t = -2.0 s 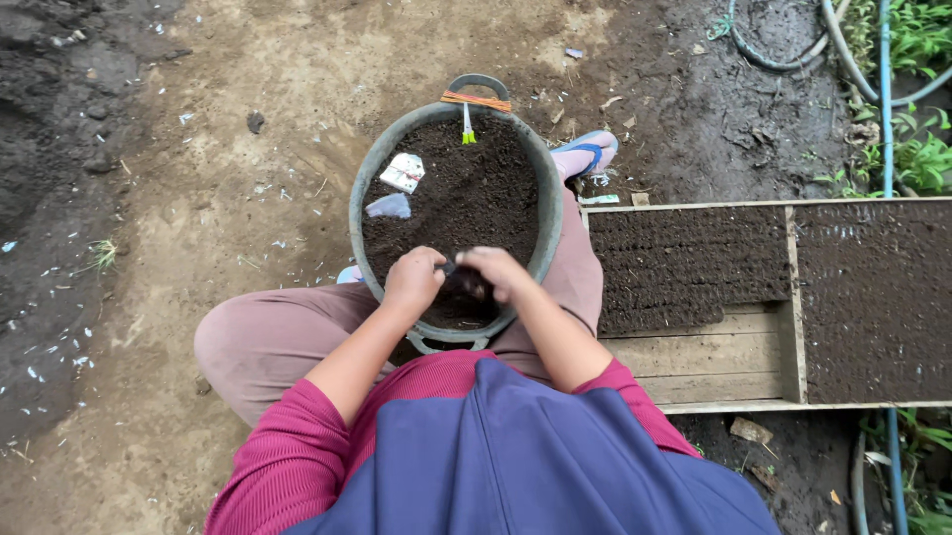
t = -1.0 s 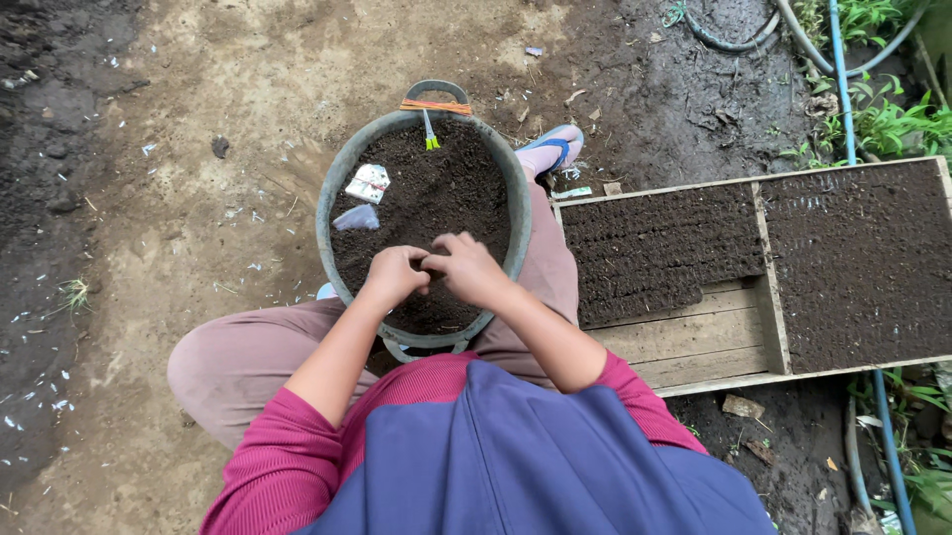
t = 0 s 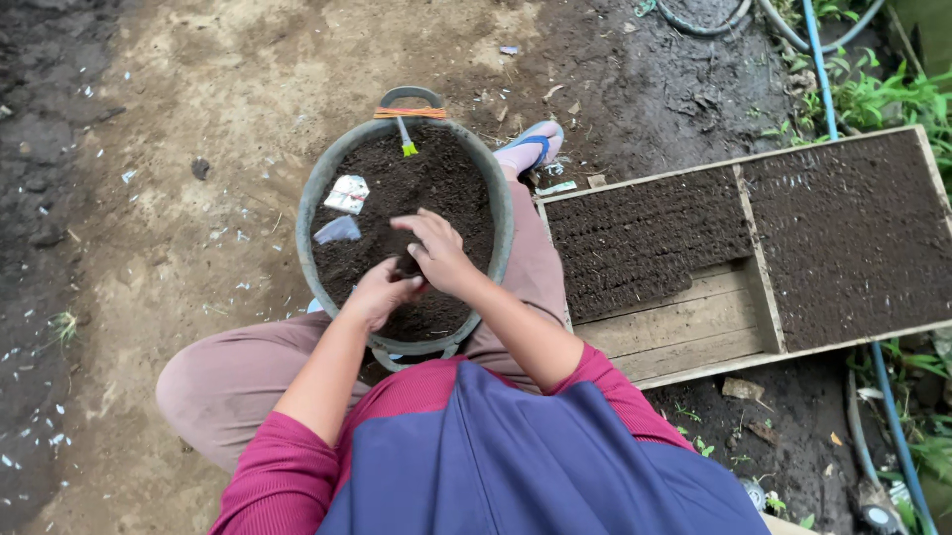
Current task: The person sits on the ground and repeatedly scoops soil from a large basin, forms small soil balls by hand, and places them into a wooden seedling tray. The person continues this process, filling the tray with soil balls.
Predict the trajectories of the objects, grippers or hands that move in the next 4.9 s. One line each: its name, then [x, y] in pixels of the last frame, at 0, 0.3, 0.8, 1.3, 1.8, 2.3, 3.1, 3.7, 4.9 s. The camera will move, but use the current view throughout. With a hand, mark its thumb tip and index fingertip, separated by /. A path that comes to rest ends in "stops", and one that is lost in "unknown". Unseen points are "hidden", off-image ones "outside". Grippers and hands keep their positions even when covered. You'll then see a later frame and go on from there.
small clear plastic seedling bag: [365, 310] [365, 310] [365, 310] [365, 310] [376, 300] [388, 290] [403, 293] [345, 275] [403, 266]
left hand: [424, 282]/[419, 261] [420, 264]/[410, 243] [636, 281]/[652, 252] [378, 267]/[381, 255] [367, 281]/[364, 278] [387, 275]/[385, 263] [398, 281]/[390, 282] [332, 278]/[341, 272] [406, 289]/[405, 276]
right hand: [410, 246]/[392, 224] [422, 259]/[412, 247] [711, 276]/[716, 265] [686, 279]/[687, 274] [486, 231]/[492, 222] [481, 173]/[476, 164] [408, 276]/[403, 279] [369, 282]/[355, 259] [416, 250]/[392, 245]

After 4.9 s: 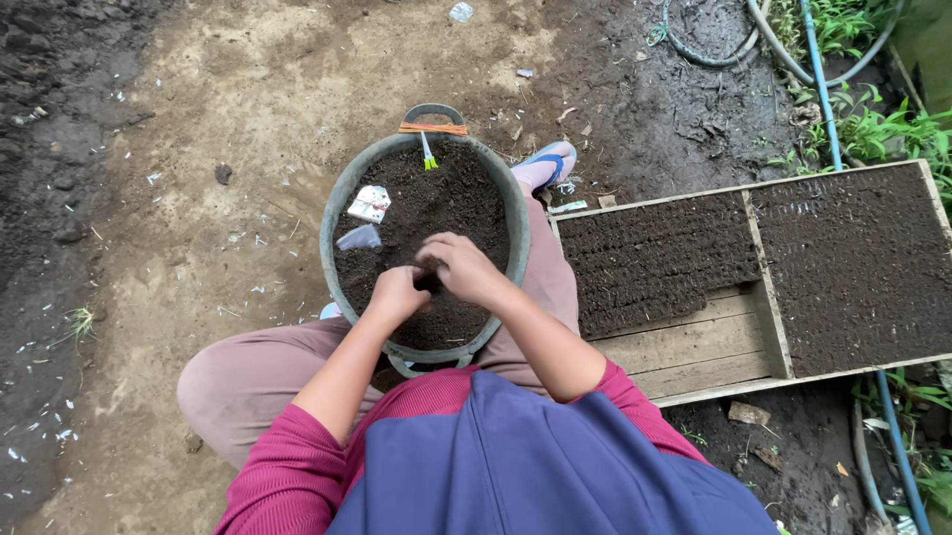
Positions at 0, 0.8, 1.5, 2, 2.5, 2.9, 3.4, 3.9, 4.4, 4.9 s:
small clear plastic seedling bag: [427, 279] [656, 262] hidden hidden hidden hidden hidden hidden hidden hidden
small clear plastic seedling bag: hidden hidden hidden hidden hidden [370, 232] [400, 261] [434, 299] stops
left hand: [428, 302]/[426, 289] [592, 282]/[597, 253] [468, 261]/[477, 254] [445, 282]/[448, 277] [346, 246]/[348, 238] [356, 236]/[346, 237] [396, 247]/[401, 245] [422, 281]/[421, 287] [419, 283]/[414, 280] [418, 282]/[416, 281]
right hand: [442, 264]/[419, 259] [643, 267]/[648, 256] [711, 311]/[707, 306] [703, 244]/[689, 250] [531, 251]/[528, 254] [532, 266]/[536, 247] [443, 242]/[444, 220] [432, 284]/[434, 285] [428, 278]/[425, 274] [429, 282]/[426, 276]

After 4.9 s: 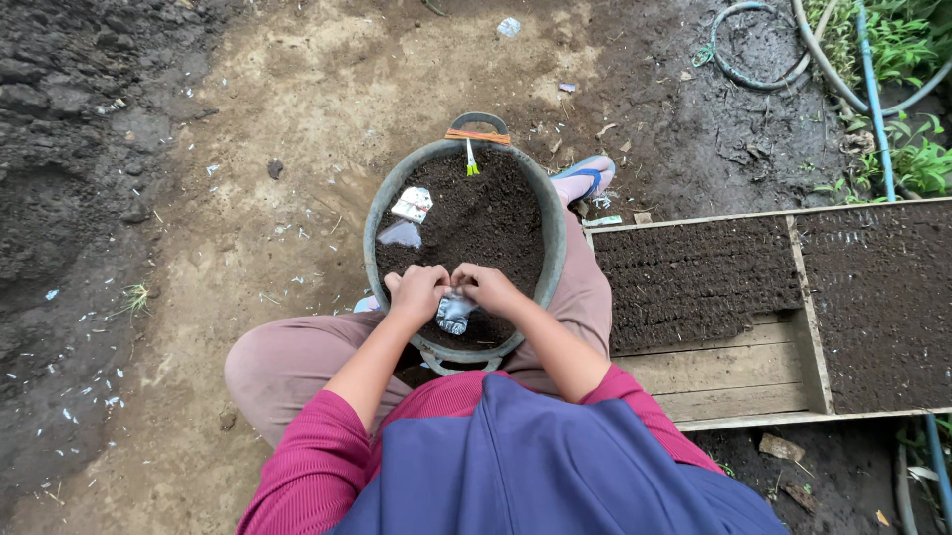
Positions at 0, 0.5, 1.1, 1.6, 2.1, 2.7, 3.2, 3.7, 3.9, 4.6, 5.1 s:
small clear plastic seedling bag: [454, 303] [456, 287] [447, 272] [472, 285] [469, 284] [461, 284] [463, 285] [457, 258] [531, 246] [762, 324] hidden
left hand: [445, 289]/[443, 287] [443, 289]/[436, 290] [436, 274]/[443, 268] [473, 297]/[469, 289] [482, 306]/[475, 297] [463, 308]/[465, 279] [470, 301]/[466, 282] [469, 272]/[453, 247] [528, 259]/[523, 242] [674, 281]/[682, 279] [454, 267]/[461, 263]
right hand: [455, 290]/[453, 284] [464, 290]/[472, 288] [457, 339]/[478, 313] [474, 232]/[477, 236] [464, 246]/[460, 261] [459, 293]/[457, 274] [480, 244]/[477, 262] [474, 268]/[465, 253] [540, 255]/[544, 237] [762, 329]/[764, 321] [741, 319]/[744, 315]

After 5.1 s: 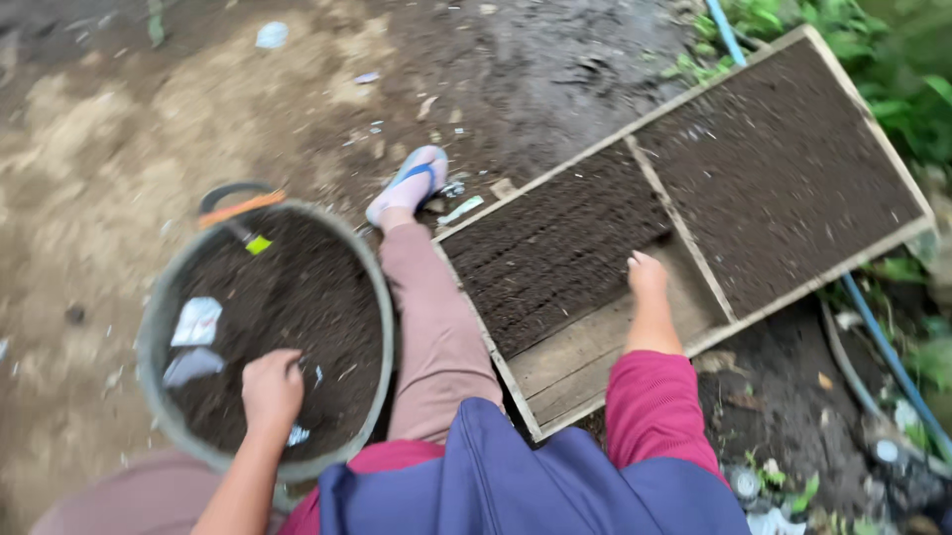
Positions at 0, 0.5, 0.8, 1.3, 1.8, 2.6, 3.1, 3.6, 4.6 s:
small clear plastic seedling bag: hidden hidden [305, 350] [305, 387] [293, 424] [229, 396] [285, 378] [288, 383] [286, 396]
left hand: [293, 362]/[301, 353] [294, 364]/[282, 356] [298, 348]/[287, 339] [297, 373]/[301, 374] [285, 411]/[293, 410] [227, 401]/[235, 384] [285, 382]/[288, 370] [303, 397]/[302, 395] [305, 406]/[301, 391]
right hand: [632, 256]/[634, 250] [624, 255]/[634, 251] [381, 281]/[379, 266] [295, 375]/[301, 377] [308, 409]/[306, 403] [255, 314]/[249, 286] [289, 321]/[296, 328] [244, 327]/[253, 363] [338, 376]/[335, 369]

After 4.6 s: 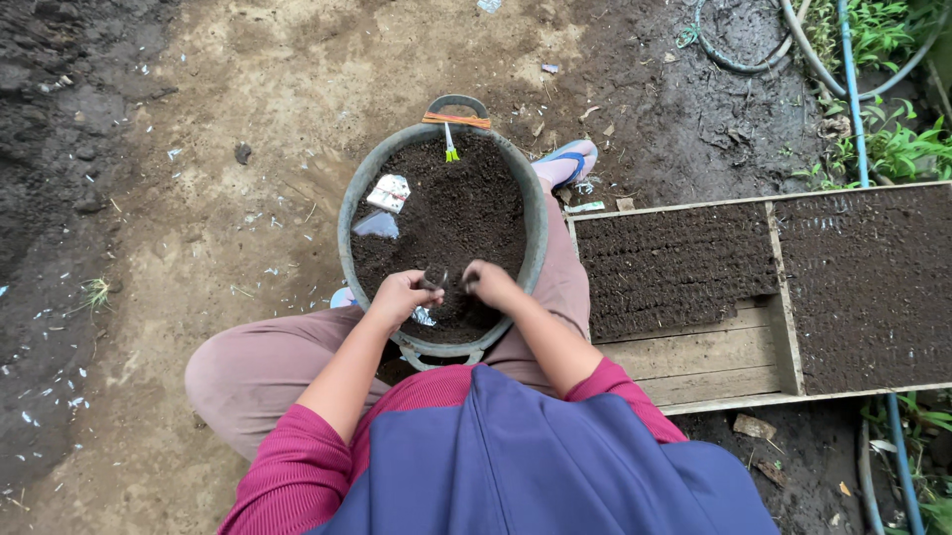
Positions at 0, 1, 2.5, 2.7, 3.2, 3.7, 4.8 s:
small clear plastic seedling bag: [433, 279] [559, 254] hidden hidden hidden hidden hidden
small clear plastic seedling bag: [424, 315] hidden [474, 268] [455, 281] [443, 300] [427, 275] [451, 278]
left hand: [443, 295]/[442, 282] [546, 273]/[542, 248] [468, 276]/[464, 263] [443, 276]/[444, 277] [438, 290]/[435, 281] [425, 274]/[416, 282] [458, 300]/[443, 291]
right hand: [464, 287]/[463, 281] [568, 265]/[570, 241] [470, 275]/[469, 249] [453, 263]/[456, 275] [442, 282]/[442, 285] [449, 283]/[442, 280] [454, 220]/[447, 242]

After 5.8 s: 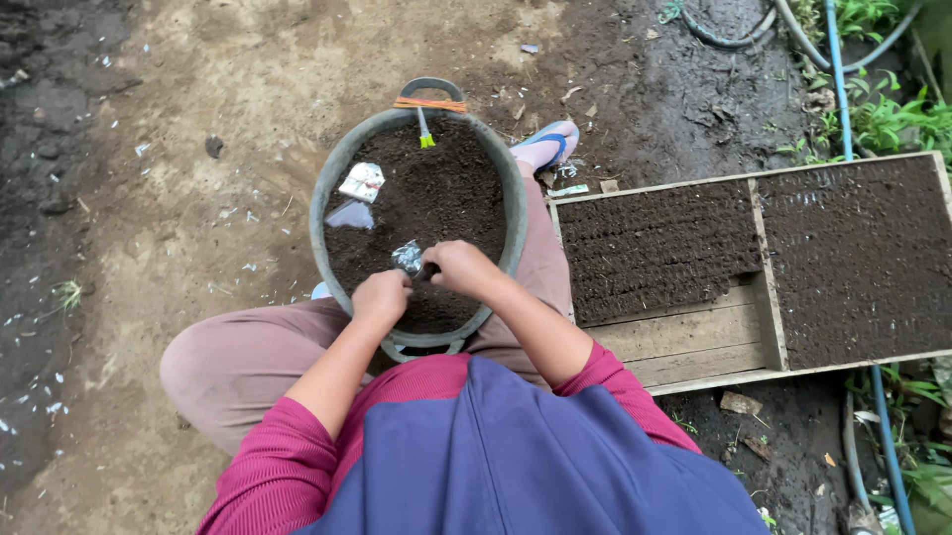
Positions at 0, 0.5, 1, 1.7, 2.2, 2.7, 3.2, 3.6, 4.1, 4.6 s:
small clear plastic seedling bag: [425, 272] [716, 287] [749, 291] hidden hidden hidden hidden hidden hidden hidden
small clear plastic seedling bag: [406, 257] [536, 274] [660, 290] [641, 264] [538, 280] [403, 276] [420, 279] [423, 272] [413, 274] [411, 279]
left hand: [408, 292]/[411, 289] [459, 239]/[453, 235] [650, 282]/[649, 277] [625, 257]/[622, 253] [526, 278]/[524, 277] [390, 276]/[402, 275] [415, 280]/[419, 272] [427, 293]/[415, 282] [409, 282]/[415, 261] [421, 296]/[423, 277]
right hand: [432, 277]/[427, 267] [707, 286]/[718, 276] [750, 293]/[751, 288] [648, 260]/[647, 236] [542, 287]/[542, 286] [434, 266]/[418, 253] [430, 255]/[433, 260] [431, 215]/[423, 234] [432, 286]/[416, 272] [446, 314]/[441, 298]

